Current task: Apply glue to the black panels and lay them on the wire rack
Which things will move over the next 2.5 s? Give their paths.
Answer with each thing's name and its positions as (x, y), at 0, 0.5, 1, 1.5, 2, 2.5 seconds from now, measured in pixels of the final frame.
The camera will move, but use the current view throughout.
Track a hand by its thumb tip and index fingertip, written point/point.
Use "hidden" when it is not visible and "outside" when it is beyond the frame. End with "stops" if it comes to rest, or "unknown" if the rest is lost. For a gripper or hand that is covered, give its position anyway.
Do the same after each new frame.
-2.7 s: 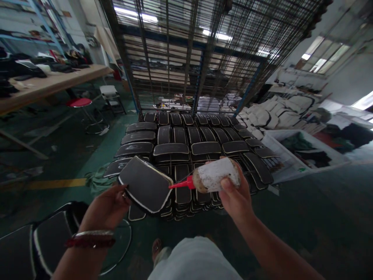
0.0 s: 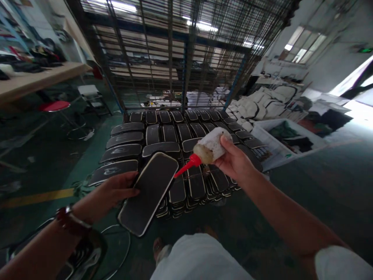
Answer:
glue bottle with red nozzle: (210, 148) (209, 141) (211, 143) (205, 163) (197, 186) (192, 190)
black panel with white edging: (149, 193) (148, 196) (151, 197) (149, 201) (146, 201) (141, 191)
left hand: (139, 194)/(148, 169) (136, 198)/(146, 170) (148, 195)/(150, 179) (148, 195)/(149, 181) (144, 192)/(147, 180) (134, 187)/(133, 178)
right hand: (220, 138)/(212, 140) (217, 133)/(214, 132) (218, 137)/(217, 137) (213, 159)/(211, 149) (206, 187)/(202, 163) (199, 191)/(198, 171)

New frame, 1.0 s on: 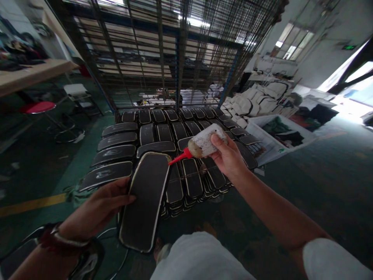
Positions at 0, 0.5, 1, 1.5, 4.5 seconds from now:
glue bottle with red nozzle: (205, 142) (200, 162) (192, 187) (188, 191) (308, 194)
black panel with white edging: (145, 201) (143, 205) (140, 205) (134, 195) hidden
left hand: (141, 199)/(144, 182) (141, 199)/(143, 184) (137, 196)/(141, 183) (127, 191)/(125, 182) unknown
right hand: (212, 135)/(211, 135) (207, 159)/(205, 148) (201, 188)/(196, 163) (195, 192)/(193, 171) (316, 197)/(309, 191)

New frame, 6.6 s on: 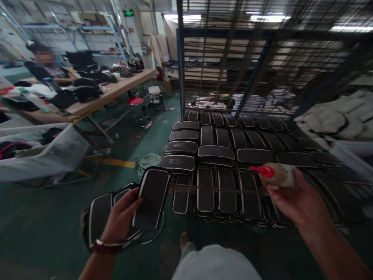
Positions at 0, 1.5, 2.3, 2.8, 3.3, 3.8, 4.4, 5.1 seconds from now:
glue bottle with red nozzle: (280, 175) (350, 173) (333, 167) (324, 191) (308, 212) (313, 198) (303, 202) (269, 189)
black panel with white edging: (152, 198) (230, 201) (238, 200) (233, 203) (223, 195) (216, 184) (209, 172) (206, 160)
left hand: (145, 198)/(143, 190) (231, 184)/(224, 177) (238, 187)/(227, 173) (233, 187)/(226, 174) (219, 180)/(219, 171) unknown
right hand: (291, 171)/(281, 167) outside/(345, 152) (361, 163)/(339, 160) (353, 190)/(331, 177) (331, 219)/(309, 188) (338, 203)/(322, 181) (323, 209)/(316, 184) (287, 183)/(270, 182)

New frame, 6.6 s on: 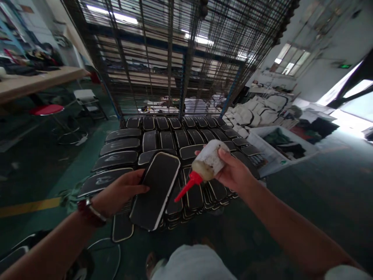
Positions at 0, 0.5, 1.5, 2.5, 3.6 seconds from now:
glue bottle with red nozzle: (208, 163) (209, 144) (214, 150) (205, 180) (193, 161)
black panel with white edging: (156, 190) (148, 203) (151, 206) (151, 206) (160, 197)
left hand: (155, 192)/(157, 184) (147, 200)/(157, 189) (153, 197)/(158, 184) (153, 190)/(158, 180) (149, 188)/(150, 179)
right hand: (216, 151)/(206, 153) (216, 140)/(214, 133) (221, 146)/(220, 143) (214, 177)/(211, 162) (199, 155)/(199, 155)

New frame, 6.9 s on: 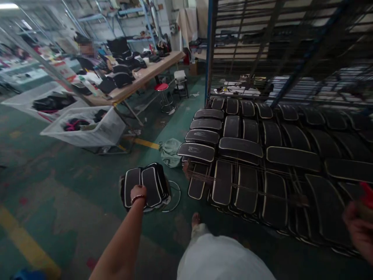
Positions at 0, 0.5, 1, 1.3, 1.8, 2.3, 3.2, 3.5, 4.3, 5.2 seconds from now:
glue bottle with red nozzle: hidden (324, 195) (322, 183) (352, 174) outside outside outside outside (368, 244) outside
black panel with white edging: (152, 187) (151, 186) (135, 170) (205, 183) (264, 222) (263, 224) (260, 213) (255, 209) (243, 190) (235, 167)
left hand: (148, 182)/(143, 181) (148, 184)/(145, 184) (132, 170)/(126, 168) (199, 176)/(198, 166) (266, 209)/(264, 191) (267, 208)/(264, 193) (266, 201)/(249, 180) (263, 197)/(248, 176) (242, 176)/(242, 164) (217, 167)/(219, 161)

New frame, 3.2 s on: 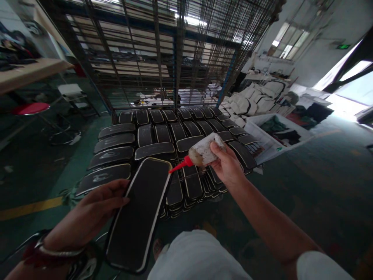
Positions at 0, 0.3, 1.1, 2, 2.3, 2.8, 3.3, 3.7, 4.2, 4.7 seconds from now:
glue bottle with red nozzle: (205, 151) (199, 161) (189, 188) (200, 172) (198, 177) (187, 174) (171, 184) (190, 186) (202, 169) (210, 144)
black panel with white edging: (139, 213) (138, 212) (135, 200) (134, 180) (134, 180) (127, 169) (149, 166) (157, 186) (144, 198) (142, 208)
left hand: (136, 201)/(133, 188) (136, 198)/(135, 184) (129, 188)/(131, 176) (116, 190)/(111, 184) (118, 191)/(111, 184) (129, 184)/(119, 178) (160, 180)/(158, 176) (118, 205)/(118, 192) (147, 201)/(146, 183) (139, 214)/(145, 190)
right hand: (211, 142)/(210, 145) (206, 153)/(204, 152) (195, 186)/(194, 167) (209, 171)/(209, 158) (206, 174)/(206, 160) (197, 167)/(191, 167) (185, 173)/(176, 169) (198, 171)/(187, 175) (211, 155)/(197, 156) (218, 139)/(214, 128)

